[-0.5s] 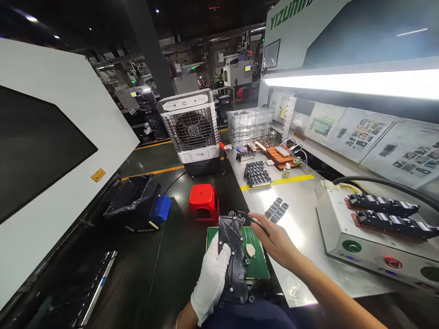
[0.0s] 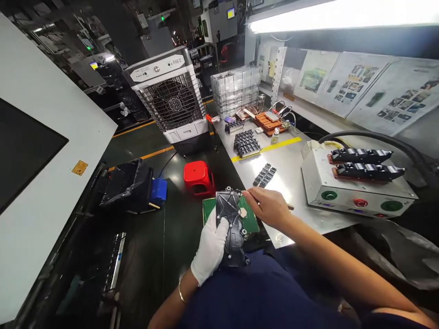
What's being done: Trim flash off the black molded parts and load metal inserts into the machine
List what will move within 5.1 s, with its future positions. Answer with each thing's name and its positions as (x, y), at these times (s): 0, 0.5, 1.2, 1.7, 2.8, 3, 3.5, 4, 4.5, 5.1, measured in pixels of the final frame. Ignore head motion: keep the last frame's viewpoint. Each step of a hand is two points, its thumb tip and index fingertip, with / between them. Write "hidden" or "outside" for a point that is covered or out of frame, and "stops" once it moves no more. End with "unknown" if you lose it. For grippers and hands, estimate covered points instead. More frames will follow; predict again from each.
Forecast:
thin trimming knife: (266, 199) (268, 201) (269, 212) (269, 209) (270, 218) (270, 218) (272, 216) (273, 214) (275, 219) (263, 203)
left hand: (226, 215)/(224, 201) (228, 219)/(228, 205) (225, 219)/(227, 207) (225, 217)/(226, 206) (224, 218)/(224, 206) (226, 219)/(226, 207) (226, 220)/(228, 208) (227, 224)/(229, 211) (230, 227)/(233, 214) (236, 229)/(240, 214)
right hand: (243, 192)/(249, 201) (243, 195)/(252, 202) (244, 213)/(261, 218) (244, 211)/(262, 216) (248, 216)/(265, 227) (248, 216)/(265, 227) (248, 215)/(265, 222) (250, 217)/(266, 222) (250, 223)/(267, 224) (246, 211)/(250, 210)

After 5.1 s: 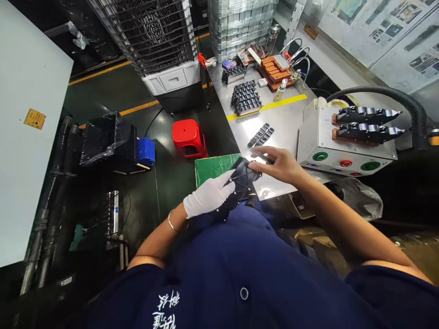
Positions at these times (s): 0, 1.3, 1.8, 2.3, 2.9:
black molded plastic housing: (238, 186) hidden hidden (283, 168) (308, 152)
thin trimming knife: (269, 159) (240, 183) (254, 182) (329, 195) (335, 190)
right hand: (250, 167)/(251, 167) (235, 184)/(230, 182) (248, 180)/(244, 178) (318, 185)/(313, 178) (332, 184)/(320, 184)

